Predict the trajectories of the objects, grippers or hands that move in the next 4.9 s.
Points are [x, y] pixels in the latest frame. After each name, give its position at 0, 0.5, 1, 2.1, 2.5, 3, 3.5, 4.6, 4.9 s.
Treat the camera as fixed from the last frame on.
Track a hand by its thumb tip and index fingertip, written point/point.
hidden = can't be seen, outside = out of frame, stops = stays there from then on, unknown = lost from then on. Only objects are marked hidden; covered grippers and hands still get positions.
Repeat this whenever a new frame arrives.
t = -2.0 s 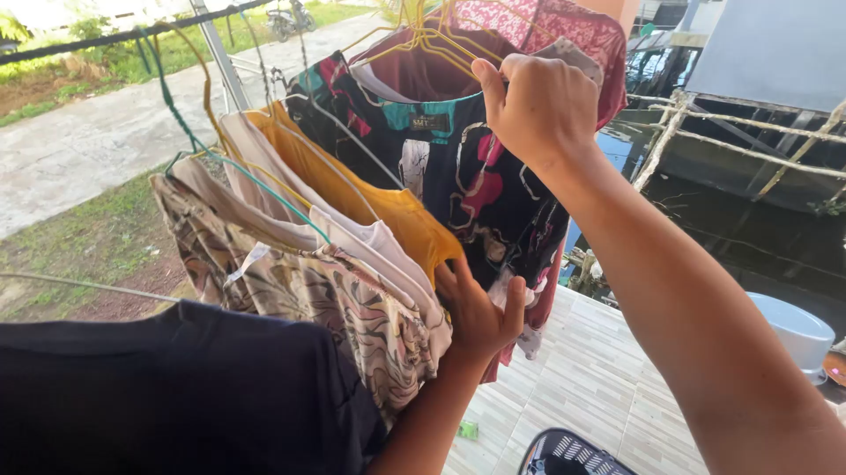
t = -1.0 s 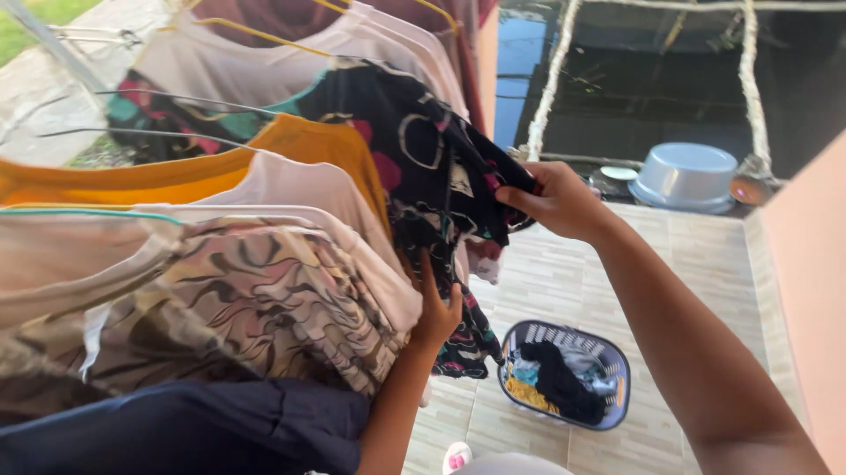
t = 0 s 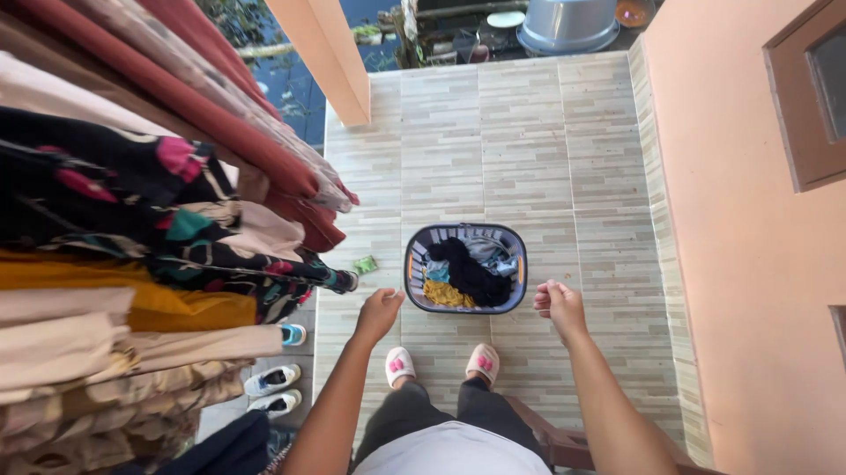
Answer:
black shirt: [473, 274] [473, 274] [473, 274] [539, 243] [512, 196] [533, 191] [645, 252] [577, 228] [582, 312]
left hand: [402, 294]/[392, 291] [439, 274]/[435, 275] [455, 261]/[453, 263] [536, 139]/[569, 143] [489, 74]/[512, 63] [580, 12]/[642, 45] [581, 78]/[554, 87] [799, 107]/[792, 115] [634, 281]/[643, 261]
right hand: [550, 280]/[538, 289] [539, 285]/[529, 291] [484, 266]/[502, 251] [681, 197]/[648, 180] [597, 265]/[623, 222] [620, 258]/[654, 227] outside [722, 300]/[677, 314] [824, 310]/[769, 287]

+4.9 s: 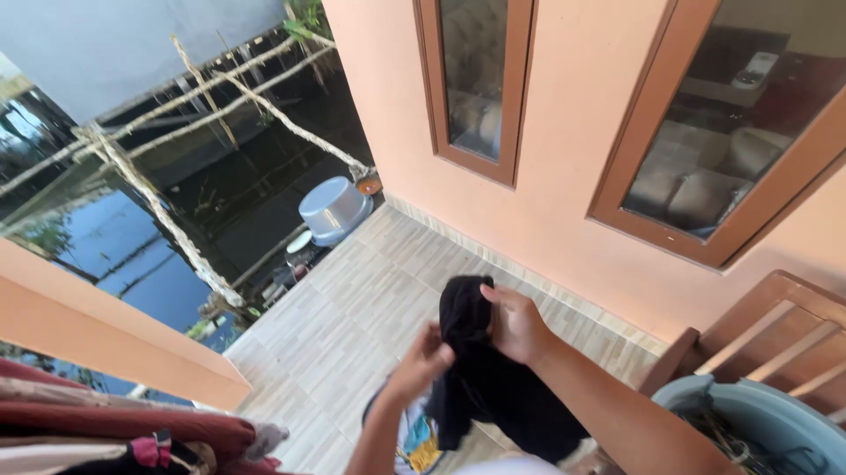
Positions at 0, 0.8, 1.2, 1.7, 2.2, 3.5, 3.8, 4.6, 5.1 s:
black shirt: [489, 376] [466, 347] [489, 354] [484, 323] [513, 345] [499, 360] [530, 370] [447, 361] [484, 344]
left hand: [446, 341]/[445, 326] [422, 321]/[418, 329] [446, 336]/[450, 324] [486, 296]/[494, 288] [501, 311]/[520, 260] [382, 389]/[380, 390] [430, 307]/[452, 307] [437, 301]/[448, 302] [440, 314]/[431, 313]
right hand: [487, 285]/[470, 294] [517, 322]/[510, 298] [507, 278]/[503, 236] [486, 333]/[475, 325] [497, 315]/[485, 312] [523, 286]/[516, 274] [478, 325]/[501, 340] [480, 317]/[479, 307] [491, 303]/[487, 281]

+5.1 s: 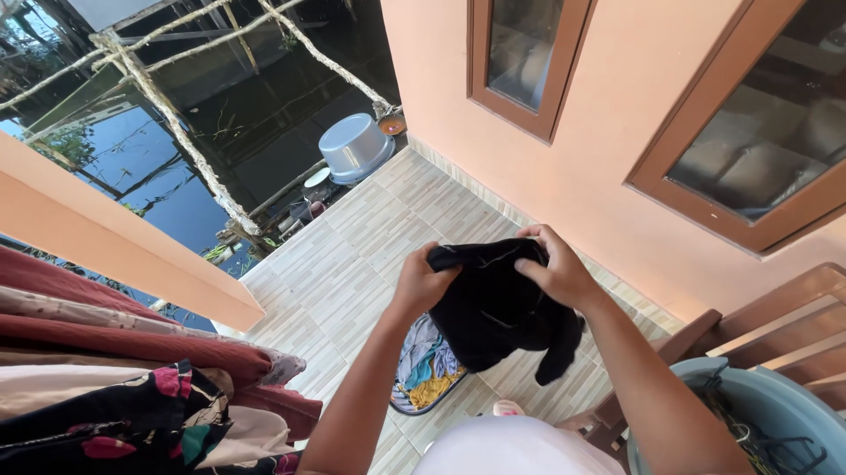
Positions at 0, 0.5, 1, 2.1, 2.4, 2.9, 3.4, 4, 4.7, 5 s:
black shirt: [500, 303] [447, 349] [446, 327] [423, 311] [460, 315] [467, 313] [437, 323] [446, 320] [479, 306] [480, 298]
left hand: [461, 268]/[452, 265] [493, 306]/[483, 300] [401, 277]/[400, 276] [384, 286]/[354, 260] [436, 311]/[432, 280] [429, 304]/[424, 307] [418, 282]/[439, 260] [431, 306]/[446, 297] [393, 296]/[410, 311] [383, 300]/[393, 306]
right hand: [519, 263]/[518, 240] [455, 316]/[452, 306] [479, 299]/[481, 299] [464, 231]/[443, 246] [449, 230]/[433, 236] [505, 217]/[505, 237] [514, 238]/[512, 253] [429, 318]/[426, 312] [567, 205]/[582, 203] [610, 193]/[621, 190]

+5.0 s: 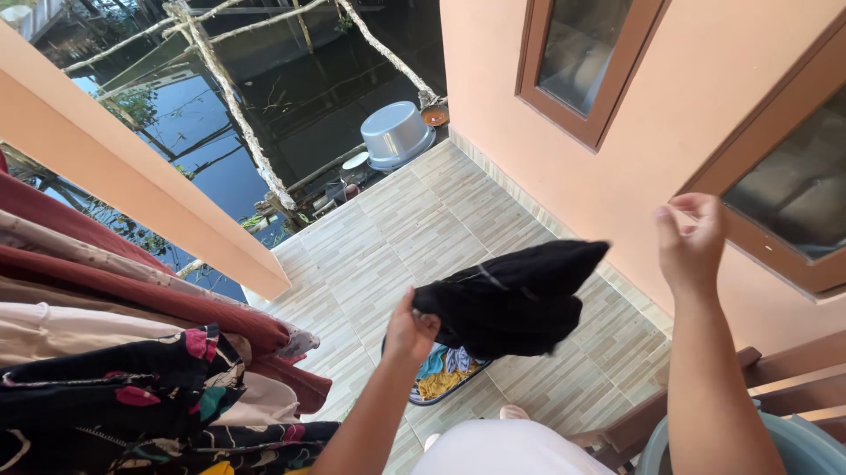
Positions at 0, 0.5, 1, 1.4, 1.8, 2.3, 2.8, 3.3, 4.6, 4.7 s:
black shirt: [509, 301] [446, 331] [483, 339] [512, 327] [543, 383] [618, 450] [696, 459] [703, 472] outside outside
left hand: [410, 289]/[420, 296] [454, 298]/[450, 295] [432, 311]/[422, 301] [459, 294]/[475, 304] [534, 344]/[540, 368] [618, 396]/[620, 423] [679, 414]/[677, 434] [696, 432]/[686, 450] [681, 447]/[674, 463] [680, 443]/[670, 451]
right hand: [669, 210]/[682, 209] [469, 300]/[469, 293] [495, 267]/[495, 273] [582, 302]/[576, 307] [650, 400]/[640, 396] outside outside outside outside outside

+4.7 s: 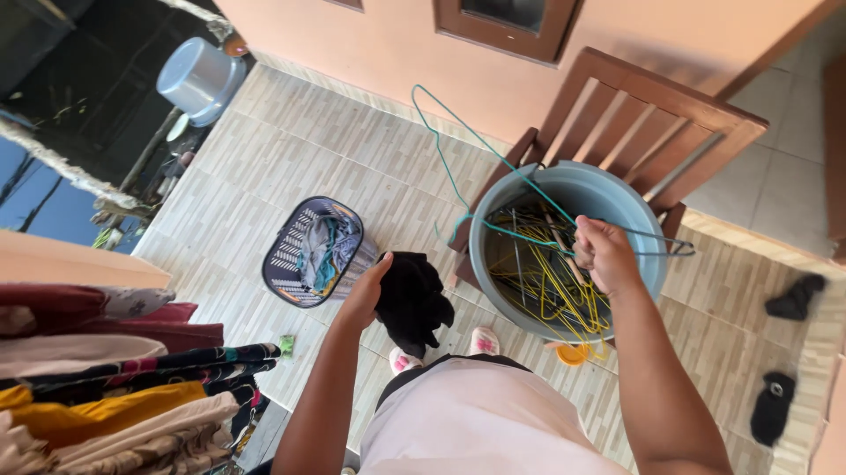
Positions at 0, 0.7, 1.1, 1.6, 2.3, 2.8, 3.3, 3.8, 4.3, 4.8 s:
black shirt: [412, 301] [388, 287] [363, 352] [318, 363] [313, 274] [333, 314] [349, 298] [262, 318] [409, 300] [361, 297]
teal wire hanger: [496, 191] [381, 271] [438, 256] [339, 298] [332, 220] [322, 266] [489, 169] [389, 214] [370, 251] [383, 236]
left hand: [388, 255]/[404, 265] [368, 281]/[378, 283] [361, 317]/[350, 313] [290, 338]/[296, 332] [194, 260]/[184, 278] [231, 241]/[220, 244] [222, 296]/[221, 301] outside/[18, 280] [368, 265]/[369, 252] [361, 251]/[352, 239]
right hand: [581, 219]/[586, 242] [444, 276]/[433, 264] [457, 194]/[460, 237] [341, 251]/[348, 275] [350, 180]/[376, 192] [317, 263]/[359, 255] [442, 165]/[464, 200] [379, 208]/[407, 219] [341, 254]/[362, 250] [390, 244]/[399, 199]

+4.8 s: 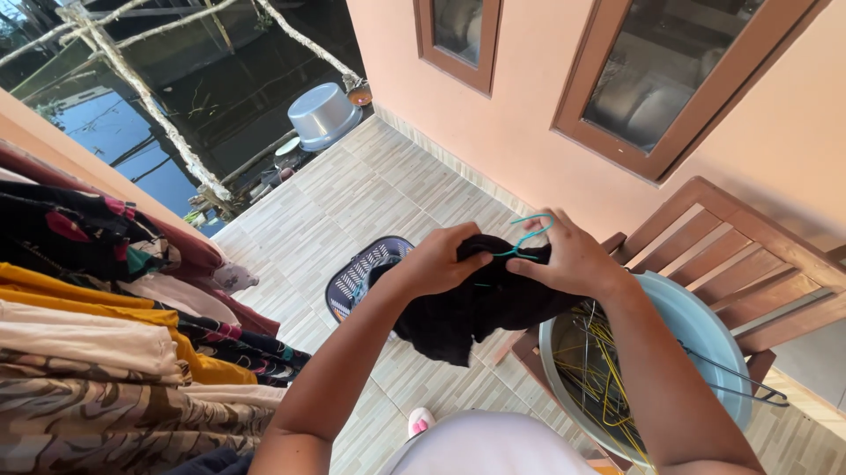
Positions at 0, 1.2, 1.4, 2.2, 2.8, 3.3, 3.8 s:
black shirt: [469, 301] [354, 244] [330, 254] [330, 182] [334, 176] [338, 219] [326, 284]
teal wire hanger: [509, 255] [343, 190] [320, 201] [278, 162] [300, 178] [305, 229] [295, 272]
left hand: [491, 258]/[482, 248] [320, 198]/[309, 190] [296, 208]/[285, 202] [188, 145]/[193, 147] [233, 138]/[250, 157] [214, 241]/[222, 242] [121, 422]/[186, 365]
right hand: [511, 264]/[529, 230] [431, 218]/[447, 182] [377, 227]/[400, 213] [320, 116]/[340, 114] [333, 143]/[347, 137] [336, 174]/[343, 162] [340, 226]/[355, 216]

